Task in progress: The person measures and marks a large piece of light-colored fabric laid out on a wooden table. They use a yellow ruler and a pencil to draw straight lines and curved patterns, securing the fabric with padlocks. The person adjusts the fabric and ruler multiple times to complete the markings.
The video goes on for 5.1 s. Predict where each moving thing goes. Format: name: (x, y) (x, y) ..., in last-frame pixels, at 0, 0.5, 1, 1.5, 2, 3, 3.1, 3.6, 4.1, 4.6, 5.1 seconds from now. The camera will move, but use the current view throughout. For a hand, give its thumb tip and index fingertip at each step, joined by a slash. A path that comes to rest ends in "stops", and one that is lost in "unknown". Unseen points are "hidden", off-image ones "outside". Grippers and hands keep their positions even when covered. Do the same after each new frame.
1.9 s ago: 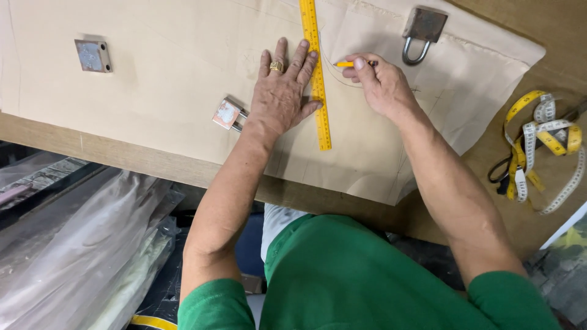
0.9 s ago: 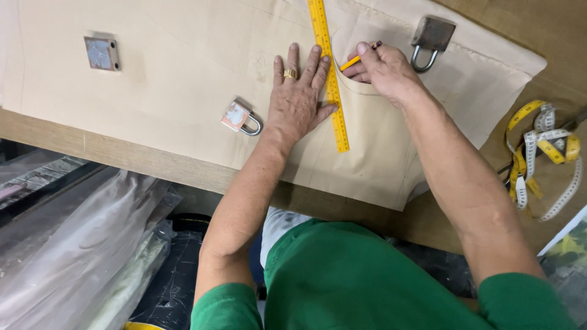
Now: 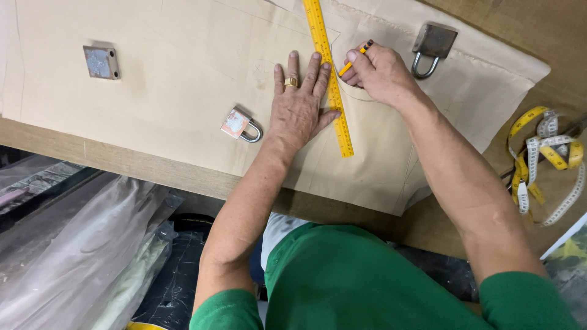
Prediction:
yellow ruler: (328, 75) (327, 76) (329, 79) (332, 91) (338, 92) (387, 120) (385, 119) (374, 117) (374, 120) (370, 113) (366, 110)
yellow pencil: (355, 59) (351, 42) (366, 30) (363, 66) (392, 75) (365, 52) (372, 54) (378, 66) (383, 70) (391, 80) (385, 81)
left hand: (341, 115)/(328, 64) (339, 115)/(328, 64) (339, 117)/(327, 65) (346, 127)/(332, 82) (356, 129)/(340, 91) (370, 48)/(362, 59) (376, 51)/(372, 51) (385, 66)/(376, 65) (391, 70)/(382, 72) (402, 76)/(391, 77) (394, 78)/(386, 82)
right hand: (352, 52)/(346, 65) (349, 33)/(345, 48) (365, 23)/(357, 31) (362, 61)/(350, 68) (395, 75)/(386, 74) (373, 133)/(395, 129) (360, 121)/(396, 127) (343, 98)/(389, 125) (348, 101)/(388, 128) (342, 100)/(391, 115) (338, 108)/(394, 114)

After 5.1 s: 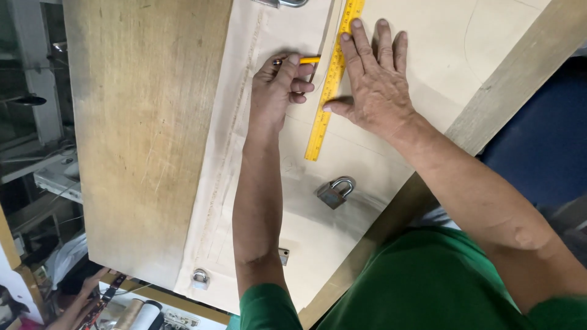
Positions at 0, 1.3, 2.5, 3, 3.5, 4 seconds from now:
yellow ruler: (334, 76) (331, 82) (340, 81) (337, 83) (328, 130) (323, 128)
yellow pencil: (299, 60) (296, 78) (286, 94) hidden hidden hidden
beige paper pattern: (349, 156) (349, 156) (349, 156) (349, 156) (340, 142) (346, 149)
left hand: (295, 55)/(302, 54) (295, 73)/(299, 76) (284, 93)/(290, 94) (299, 144)/(299, 127) (295, 185)/(297, 165) (304, 184)/(294, 170)
right hand: (325, 111)/(345, 34) (314, 108)/(353, 38) (302, 98)/(372, 56) (368, 80)/(398, 37) outside outside

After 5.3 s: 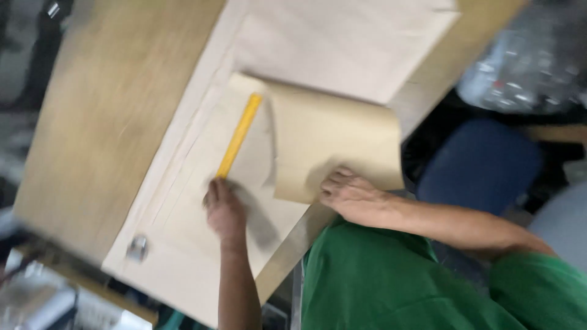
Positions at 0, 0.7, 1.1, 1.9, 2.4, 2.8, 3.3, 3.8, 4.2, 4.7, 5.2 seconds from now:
yellow ruler: (238, 138) (237, 141) (242, 120) (222, 124) (219, 133) (209, 137) (209, 131) (211, 130) (210, 130) (225, 116) (227, 119)
yellow pencil: hidden hidden hidden hidden (192, 202) (201, 185) (195, 183) (199, 183) (199, 182) (200, 123) (207, 105)
beige paper pattern: (266, 165) (296, 128) (293, 126) (294, 142) stops
left hand: (229, 194)/(219, 179) (228, 190)/(218, 177) (232, 177)/(222, 163) (192, 218)/(190, 209) (198, 218)/(180, 207) (196, 203)/(194, 193) (187, 198)/(190, 191) (194, 199)/(192, 190) (192, 196)/(194, 190) (198, 140)/(195, 133) (195, 119)/(205, 107)
right hand: (319, 190)/(331, 201) (372, 90)/(353, 81) (331, 70)/(324, 48) (222, 123)/(244, 85) (215, 129)/(242, 87) (216, 129)/(240, 88) (213, 133)/(241, 87) (217, 129)/(242, 86) (211, 135)/(240, 88) (214, 133)/(242, 86) (217, 135)/(247, 86)

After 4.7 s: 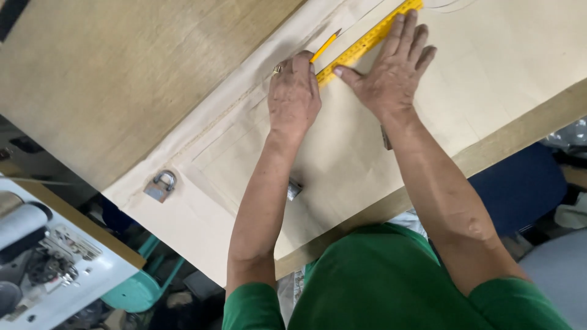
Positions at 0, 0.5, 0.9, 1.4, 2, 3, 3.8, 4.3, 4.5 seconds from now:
yellow ruler: (358, 50) (356, 54) (364, 48) (342, 64) (333, 73) (256, 144) (243, 146) stops
yellow pencil: (324, 48) (352, 25) (393, 6) (343, 43) (250, 159) (252, 209) (222, 194) stops
left hand: (310, 69)/(310, 58) (334, 38)/(343, 27) (379, 9)/(390, 1) (326, 49)/(345, 39) (226, 169)/(242, 158) (245, 222)/(244, 217) (215, 205)/(212, 205) stops
right hand: (332, 67)/(403, 16) (334, 71)/(403, 19) (335, 69)/(399, 22) (335, 74)/(400, 17) (338, 68)/(379, 27) (246, 154)/(292, 112) (239, 146)/(290, 111) stops

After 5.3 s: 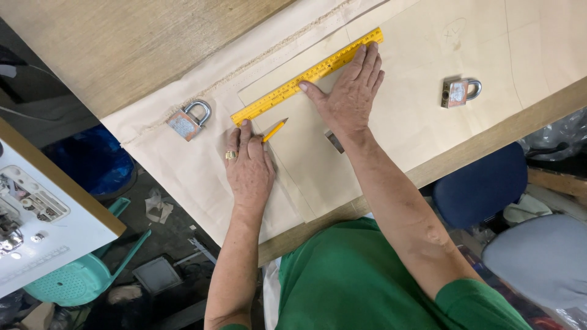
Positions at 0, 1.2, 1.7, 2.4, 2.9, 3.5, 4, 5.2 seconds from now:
yellow ruler: (308, 77) (312, 75) (312, 74) (330, 67) (305, 83) (354, 58) outside outside
yellow pencil: (273, 131) (271, 128) (324, 41) (338, 45) (252, 103) (295, 136) (381, 82) (388, 44)
left hand: (263, 142)/(260, 139) (259, 143)/(256, 139) (306, 57)/(305, 54) (323, 47)/(334, 46) (222, 117)/(238, 103) (279, 148)/(280, 140) (361, 93)/(365, 87) (369, 57)/(371, 50)
right hand: (298, 83)/(367, 46) (294, 86)/(368, 49) (301, 85)/(364, 50) (299, 83)/(362, 49) (296, 88)/(363, 52) (340, 64)/(411, 26) (422, 4)/outside outside

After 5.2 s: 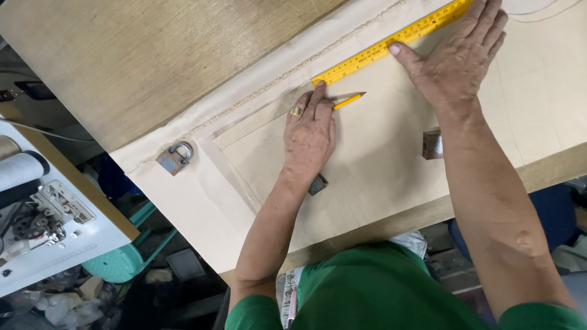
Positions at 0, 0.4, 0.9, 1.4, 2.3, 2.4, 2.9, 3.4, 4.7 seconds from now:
yellow ruler: (396, 40) (397, 39) (407, 33) (412, 32) (409, 39) (396, 47) (327, 95) (284, 108) (279, 114)
yellow pencil: (347, 101) (347, 100) (349, 101) (356, 92) (268, 153) (259, 160) (215, 191) (233, 203) (205, 172)
left hand: (328, 112)/(329, 106) (331, 110)/(331, 103) (331, 108)/(332, 102) (334, 103)/(339, 95) (337, 68)/(361, 54) (283, 106)/(295, 98) (196, 204)/(204, 195) (219, 217)/(223, 207) (195, 188)/(202, 178)
right hand: (387, 44)/outside (388, 43)/outside (386, 46)/outside (385, 49)/outside (387, 51)/(469, 5) (390, 47)/(461, 7) (311, 98)/(389, 55) (269, 114)/(340, 80) (268, 114)/(341, 82)

